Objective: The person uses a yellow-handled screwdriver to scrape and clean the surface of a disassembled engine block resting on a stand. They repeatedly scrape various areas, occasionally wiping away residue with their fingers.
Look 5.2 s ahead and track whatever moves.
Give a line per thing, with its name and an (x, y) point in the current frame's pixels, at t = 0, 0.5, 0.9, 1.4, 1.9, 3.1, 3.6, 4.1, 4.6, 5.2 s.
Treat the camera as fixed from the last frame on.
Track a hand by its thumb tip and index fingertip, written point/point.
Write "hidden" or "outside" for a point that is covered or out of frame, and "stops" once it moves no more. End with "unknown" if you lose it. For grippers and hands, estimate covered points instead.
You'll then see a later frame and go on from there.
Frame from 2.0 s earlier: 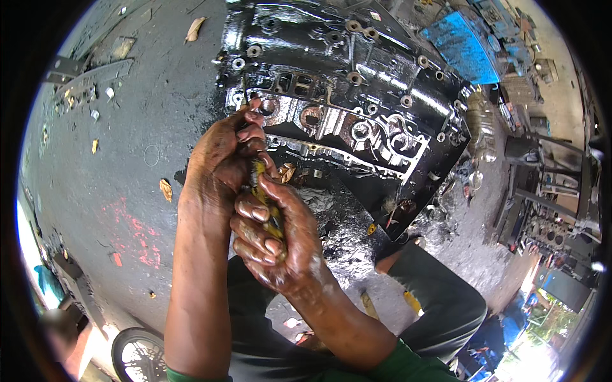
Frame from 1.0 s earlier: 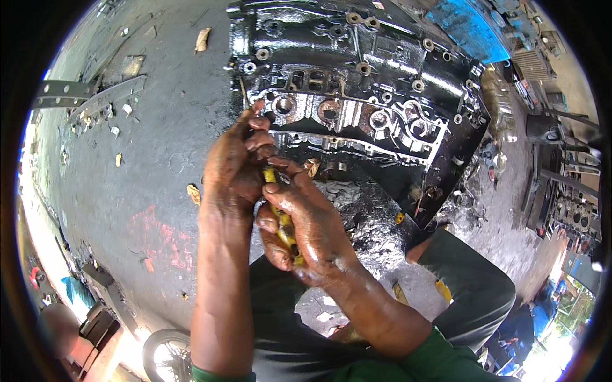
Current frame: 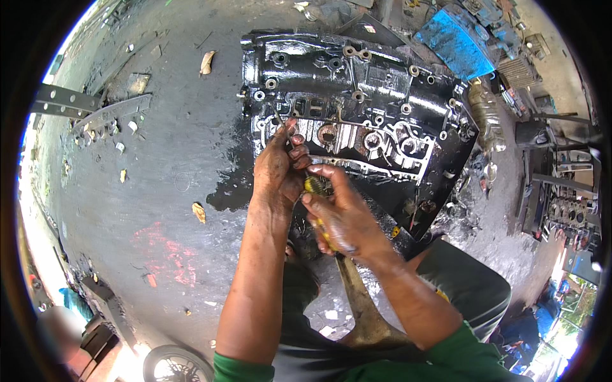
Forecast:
yellow-handled screwdriver: (309, 183) (314, 183) (330, 177) (331, 177) (325, 173) (324, 175) (329, 175) (331, 177) (330, 178) (322, 183)
left hand: (287, 130)/(295, 125) (280, 131)/(288, 127) (290, 127)/(301, 122) (284, 127)/(297, 120) (291, 124)/(297, 124) (279, 129)/(292, 120) (285, 126)/(297, 119) (287, 130)/(299, 122) (282, 128)/(296, 122) (274, 133)/(287, 128)
right hand: (305, 201)/(310, 176) (316, 197)/(317, 171) (326, 192)/(328, 165) (330, 193)/(329, 168) (329, 189)/(328, 166) (326, 191)/(325, 166) (328, 191)/(329, 165) (329, 193)/(331, 169) (330, 197)/(331, 170) (317, 195)/(319, 171)

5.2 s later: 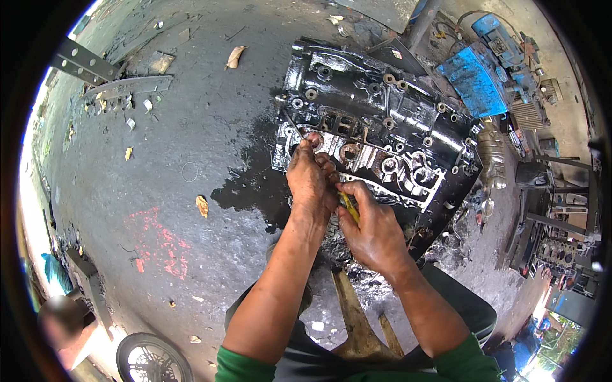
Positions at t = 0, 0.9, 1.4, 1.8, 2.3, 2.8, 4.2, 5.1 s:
yellow-handled screwdriver: (345, 199) (307, 208) (307, 211) (319, 213) (308, 201) (320, 204) (317, 198) (308, 191)
left hand: (304, 142)/(317, 140) (278, 150)/(289, 148) (284, 155)/(294, 151) (296, 155)/(306, 150) (290, 139)/(298, 137) (296, 142)/(304, 138) (297, 133)/(311, 135) (300, 140)/(311, 143)
right hand: (341, 210)/(346, 188) (309, 217)/(315, 203) (316, 222)/(318, 205) (321, 225)/(325, 208) (312, 211)/(314, 196) (318, 211)/(322, 196) (316, 206)/(324, 194) (303, 204)/(312, 194)

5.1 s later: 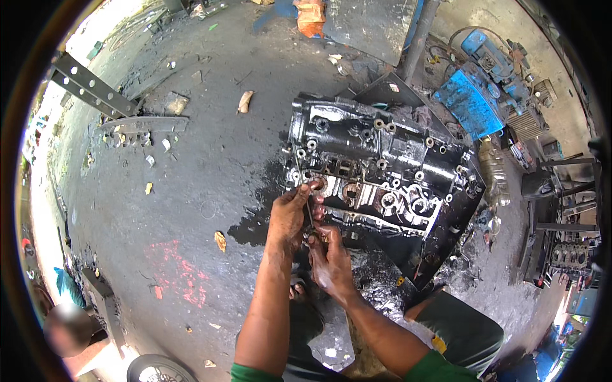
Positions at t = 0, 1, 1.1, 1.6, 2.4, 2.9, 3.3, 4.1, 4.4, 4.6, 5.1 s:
yellow-handled screwdriver: (314, 229) (314, 215) (316, 218) (317, 224) (321, 215) (356, 182) (373, 164) (379, 161) (384, 162) (376, 162) (368, 168)
left hand: (305, 185)/(315, 187) (306, 183)/(313, 184) (307, 184)/(313, 186) (309, 184)/(316, 189) (312, 183)/(321, 190) (328, 153)/(343, 157) (349, 151)/(361, 148) (370, 146)/(378, 146) (375, 149)/(385, 151) (372, 151)/(380, 150) (358, 152)/(367, 154)
right hand: (309, 240)/(318, 231) (320, 222)/(314, 215) (320, 223)/(314, 216) (320, 222)/(315, 220) (323, 218)/(324, 213) (358, 191)/(363, 179) (374, 174)/(376, 154) (386, 172)/(384, 155) (388, 172)/(388, 157) (386, 175)/(383, 161) (374, 174)/(370, 159)

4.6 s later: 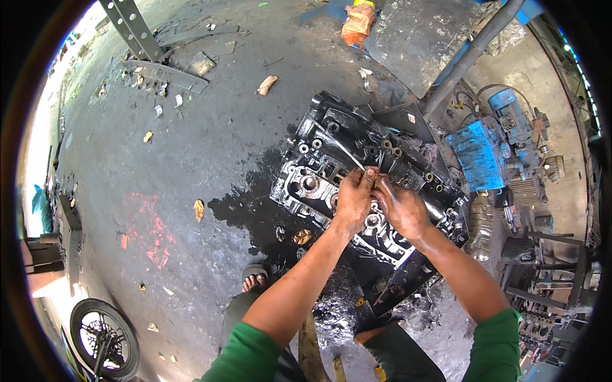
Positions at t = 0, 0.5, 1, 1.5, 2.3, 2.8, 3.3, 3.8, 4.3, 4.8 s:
yellow-handled screwdriver: (373, 180) (363, 183) (376, 176) (370, 177) (362, 191) (374, 213) (394, 191) (427, 200) (418, 171) (423, 174)
left hand: (373, 168)/(380, 170) (359, 165)/(367, 169) (373, 164)/(380, 165) (367, 166)/(375, 169) (354, 180)/(363, 184) (361, 184)/(370, 187) (379, 172)/(391, 174) (385, 201)/(380, 195) (372, 219)/(360, 209) (369, 224)/(356, 217)
right hand: (378, 195)/(379, 181) (367, 190)/(368, 176) (380, 188)/(383, 176) (377, 190)/(374, 178) (365, 203)/(362, 188) (378, 228)/(378, 208) (403, 202)/(402, 189) (429, 207)/(430, 200) (419, 174)/(422, 167) (420, 168)/(423, 178)

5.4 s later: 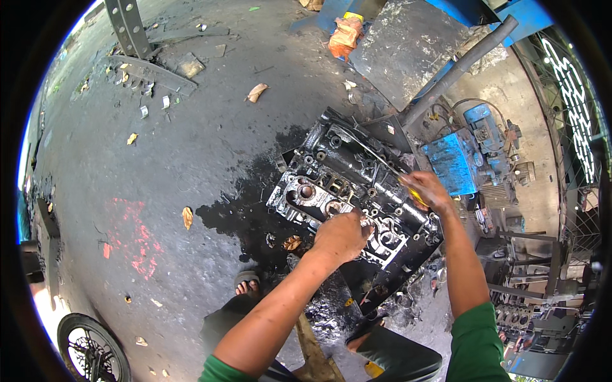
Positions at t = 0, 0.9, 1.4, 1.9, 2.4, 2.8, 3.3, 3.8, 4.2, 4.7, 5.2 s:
yellow-handled screwdriver: (402, 180) (342, 64) (388, 222) (343, 212) (342, 206) (335, 213) (337, 211) (339, 205) (340, 216) (343, 210) (348, 220)
left hand: (369, 227)/(355, 221) (382, 246)/(369, 237) (334, 234)/(331, 228) (317, 215)/(303, 208) (274, 184)/(265, 183) (267, 174)/(259, 173) (258, 169)/(253, 165) (260, 167)/(255, 164) (256, 166)/(249, 163) (258, 163)/(251, 163) (271, 164)/(265, 162)
right hand: (405, 179)/(408, 192) (350, 76)/(355, 61) (388, 228)/(391, 222) (343, 219)/(334, 218) (339, 220)/(334, 222) (333, 220)/(338, 206) (340, 225)/(345, 214) (345, 216)/(350, 204) (339, 218)/(340, 212) (346, 215)/(344, 205) (351, 224)/(351, 211)

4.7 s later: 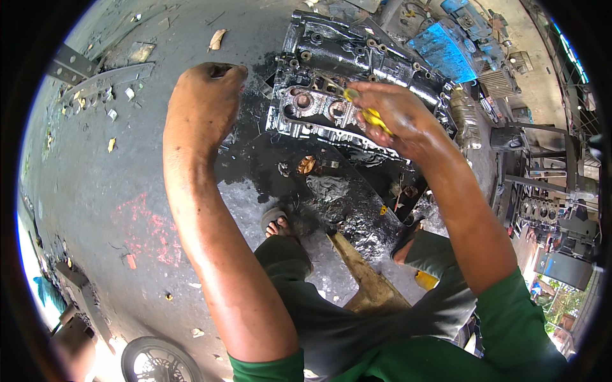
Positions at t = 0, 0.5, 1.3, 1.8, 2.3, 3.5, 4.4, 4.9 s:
yellow-handled screwdriver: (349, 96) (358, 112) (359, 137) (356, 104) (322, 144) (315, 113) (347, 198) (375, 210)
left hand: (236, 69)/(229, 79) (250, 63)/(244, 70) (240, 64)/(233, 71) (247, 68)/(237, 72) (245, 65)/(237, 73) (250, 60)/(242, 70) (287, 66)/(272, 73) (376, 157)/(369, 146)
right hand: (355, 98)/(348, 92) (363, 114)/(358, 102) (359, 146)/(353, 128) (371, 113)/(358, 102) (323, 152)/(327, 140) (317, 116)/(310, 118) (348, 210)/(351, 197) (383, 211)/(384, 203)

